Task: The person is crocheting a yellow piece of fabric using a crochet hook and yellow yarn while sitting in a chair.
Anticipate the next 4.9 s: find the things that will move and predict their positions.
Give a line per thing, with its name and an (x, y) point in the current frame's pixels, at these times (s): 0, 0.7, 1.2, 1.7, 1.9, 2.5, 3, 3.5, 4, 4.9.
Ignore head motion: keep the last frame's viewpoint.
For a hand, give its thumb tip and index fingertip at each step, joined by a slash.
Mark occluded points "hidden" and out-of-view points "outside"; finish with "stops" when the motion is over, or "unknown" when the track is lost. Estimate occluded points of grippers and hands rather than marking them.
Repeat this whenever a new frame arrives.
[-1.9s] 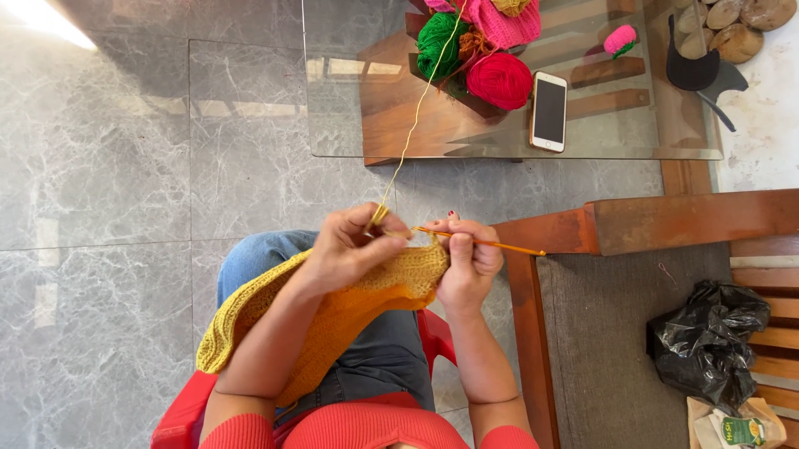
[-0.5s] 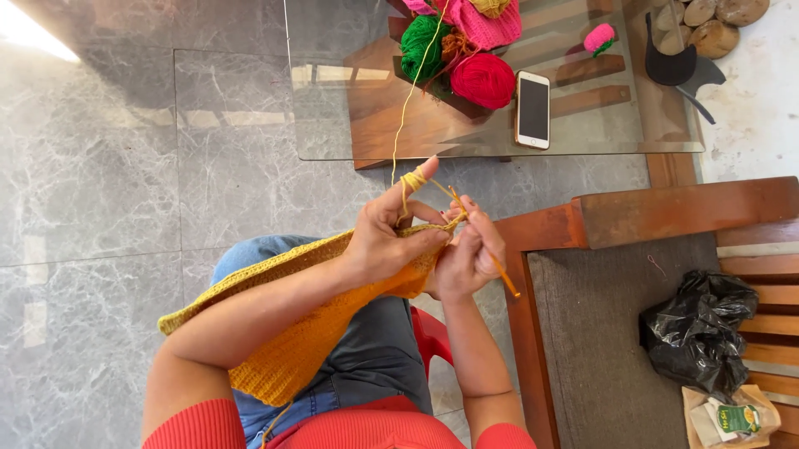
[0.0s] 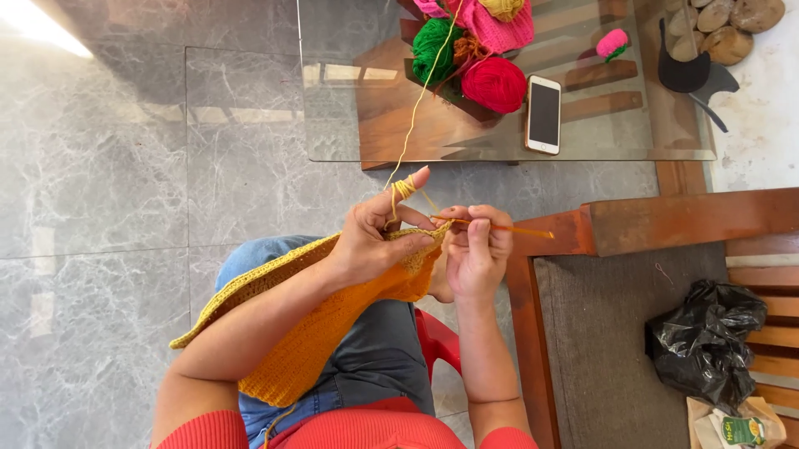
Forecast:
yellow and orange crocheted fabric: (322, 322) (325, 327) (324, 321) (326, 321) (328, 321) (326, 325) (327, 322) (334, 316) (335, 306) (346, 318)
orange crochet hook: (492, 226) (487, 248) (495, 226) (490, 250) (456, 267) (485, 266) (463, 244) (476, 244) (478, 241) (468, 246)
left hand: (433, 244)/(425, 172) (441, 247)/(438, 194) (428, 248)/(432, 201) (421, 244)/(432, 210) (430, 236)/(427, 208) (425, 241)/(425, 194) (430, 244)/(420, 204) (401, 215)/(389, 148) (383, 191)/(383, 201) (427, 254)/(394, 164)
right hand: (484, 221)/(476, 214) (476, 240)/(473, 232) (489, 223)/(475, 220) (457, 236)/(448, 231) (429, 236)/(427, 229) (470, 256)/(461, 246) (447, 237)/(441, 233) (458, 236)/(452, 229) (460, 236)/(452, 230) (451, 242)/(442, 236)

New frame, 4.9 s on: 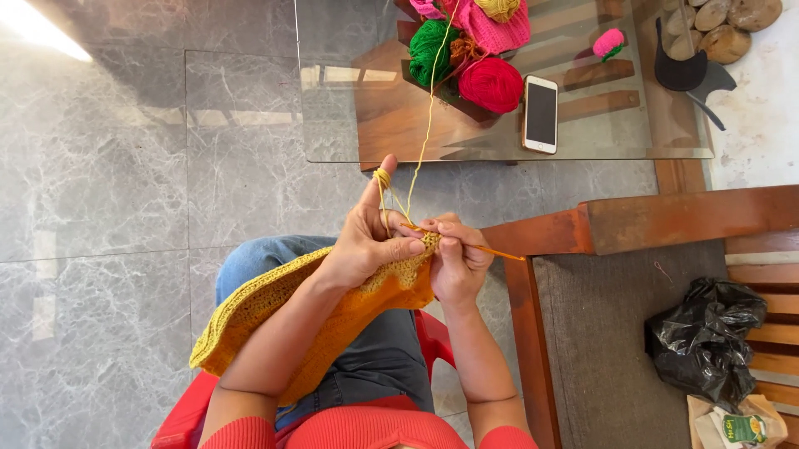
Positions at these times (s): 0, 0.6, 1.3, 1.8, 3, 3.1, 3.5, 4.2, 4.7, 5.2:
orange crochet hook: (464, 242) (485, 253) (444, 238) (448, 240) (449, 238) (459, 238) (468, 242) (470, 253) (434, 251) (476, 243)
left hand: (423, 250)/(391, 162) (415, 259)/(412, 176) (421, 229)/(389, 160) (416, 239)/(386, 163) (420, 246)/(401, 176) (418, 247)/(398, 168) (420, 257)/(417, 188) (405, 244)/(414, 202) (412, 241)/(406, 185) (411, 253)/(411, 213)
right hand: (447, 238)/(439, 232) (475, 251)/(462, 246) (430, 235)/(426, 219) (440, 242)/(434, 233) (451, 236)/(437, 231) (457, 237)/(444, 228) (471, 241)/(459, 236) (454, 249)/(443, 238) (422, 254)/(421, 244) (479, 243)/(463, 242)

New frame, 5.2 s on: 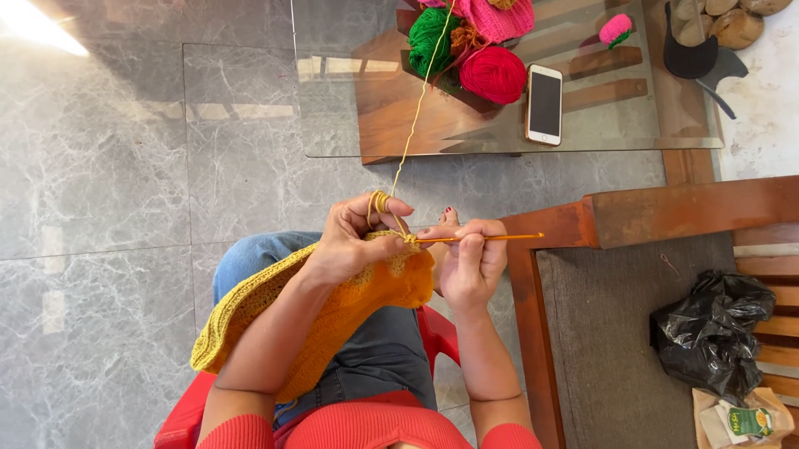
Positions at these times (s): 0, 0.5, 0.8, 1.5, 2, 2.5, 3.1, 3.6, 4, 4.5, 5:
yellow and orange crocheted fabric: (340, 309) (327, 301) (350, 301) (342, 310) (316, 273) (336, 308) stops
orange crochet hook: (477, 238) (490, 234) (522, 238) (499, 250) (447, 256) (481, 251) (476, 235) (439, 243) (478, 256) (486, 270) (480, 270)
left hand: (411, 248)/(410, 208) (380, 218)/(372, 219) (390, 237)/(400, 210) (421, 276)/(383, 151) (430, 246)/(374, 160) (427, 257)/(392, 160) (416, 263)/(418, 187) (427, 248)/(391, 165) (415, 249)/(400, 170) (393, 271)/(428, 221) (405, 279)/(437, 222)
right hand: (480, 238)/(464, 237) (499, 234)/(483, 232) (532, 237)/(525, 236) (488, 237)/(476, 235) (438, 249)/(437, 243) (485, 254)/(470, 247) (493, 234)/(478, 235) (432, 252)/(428, 238) (480, 260)/(465, 248) (489, 277)/(471, 267) (483, 278)/(468, 268)

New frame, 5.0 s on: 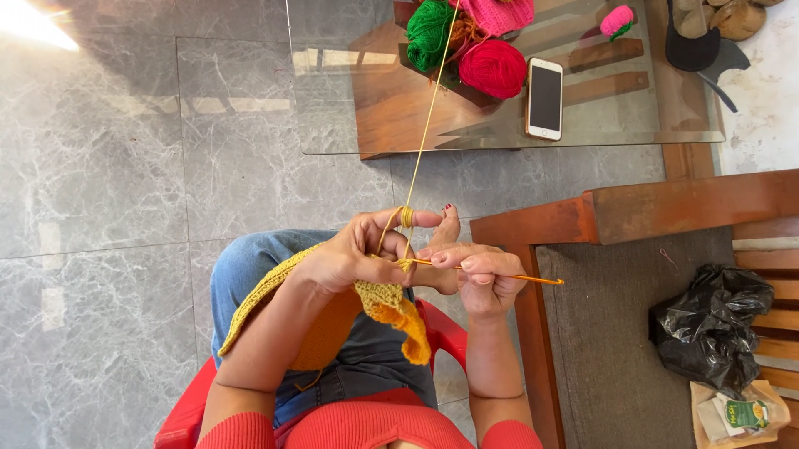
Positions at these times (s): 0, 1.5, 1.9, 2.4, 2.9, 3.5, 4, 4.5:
yellow and orange crocheted fabric: (335, 314) (343, 318) (341, 313) (340, 312) (342, 319) (339, 315) (341, 314) (349, 289)
orange crochet hook: (482, 271) (468, 253) (481, 228) (481, 235) (445, 280) (468, 270) (457, 243) (493, 251)
left hand: (406, 279)/(437, 221) (436, 247)/(425, 185) (426, 246)/(428, 209) (410, 247)/(425, 224) (408, 229)/(412, 206) (411, 237)/(407, 188) (421, 248)/(423, 212) (398, 222)/(404, 190)
right hand: (485, 279)/(469, 268) (447, 239)/(457, 242) (492, 226)/(472, 225) (478, 233)/(462, 233) (422, 258)/(428, 246) (457, 272)/(447, 255) (458, 243)/(445, 238) (492, 250)/(471, 248)

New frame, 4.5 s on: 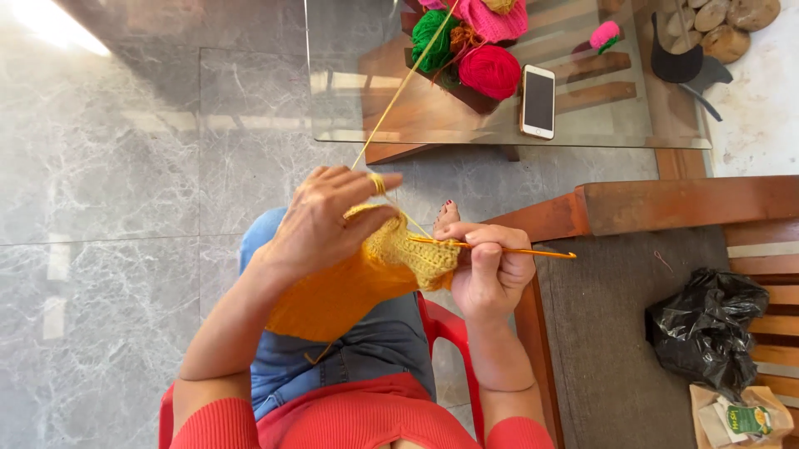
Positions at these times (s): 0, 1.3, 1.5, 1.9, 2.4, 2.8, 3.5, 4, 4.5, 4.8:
yellow and orange crocheted fabric: (347, 287) (364, 291) (361, 284) (368, 295) (369, 294) (370, 292) (363, 288) (365, 289) stops
orange crochet hook: (494, 248) (476, 237) (474, 249) (472, 249) (507, 261) (507, 250) (473, 255) (503, 274) (512, 274) (501, 256)
left hand: (397, 218)/(403, 185) (444, 232)/(414, 173) (443, 239)/(398, 176) (454, 256)/(417, 175) (451, 258)/(434, 178) (448, 264)/(449, 193) (448, 247)/(430, 184) (448, 251)/(442, 189) (438, 266)/(466, 225) (461, 257)/(458, 195)
right hand: (493, 247)/(472, 245) (476, 230)/(464, 228) (463, 239)/(457, 234) (475, 248)/(461, 242) (510, 262)/(497, 259) (514, 249)/(498, 251) (473, 256)/(463, 243) (501, 273)/(488, 263) (511, 276)/(493, 270) (502, 253)/(487, 251)

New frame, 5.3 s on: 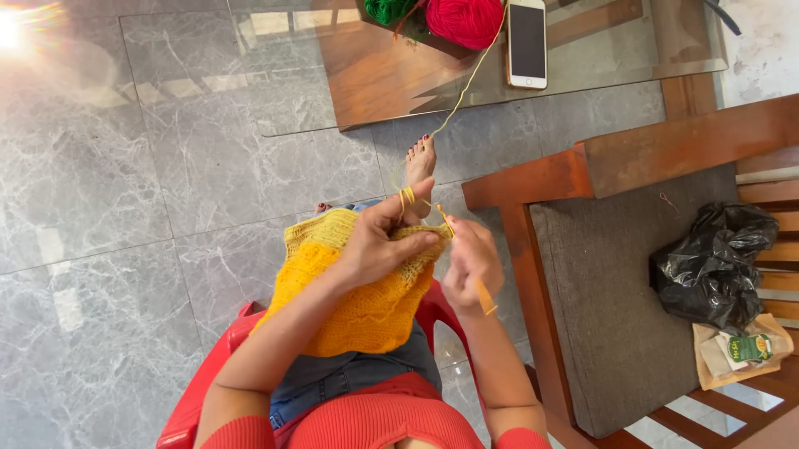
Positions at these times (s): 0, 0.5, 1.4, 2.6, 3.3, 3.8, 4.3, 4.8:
yellow and orange crocheted fabric: (352, 293) (357, 284) (357, 281) (354, 283) (361, 264) stops
orange crochet hook: (464, 257) (495, 222) (501, 226) (475, 236) (501, 229) (490, 233) (523, 256) (480, 248)
left hand: (435, 239)/(431, 187) (444, 240)/(442, 183) (440, 234)/(445, 194) (449, 240)/(442, 206) (472, 231)/(462, 170) (456, 237)/(445, 175) (451, 241)/(460, 202) (459, 233)/(447, 179)
right hand: (457, 243)/(454, 233) (510, 217)/(496, 215) (498, 223)/(485, 220) (481, 231)/(466, 229) (511, 225)/(497, 223) (498, 236)/(479, 228) (521, 252)/(506, 247) (466, 244)/(462, 231)

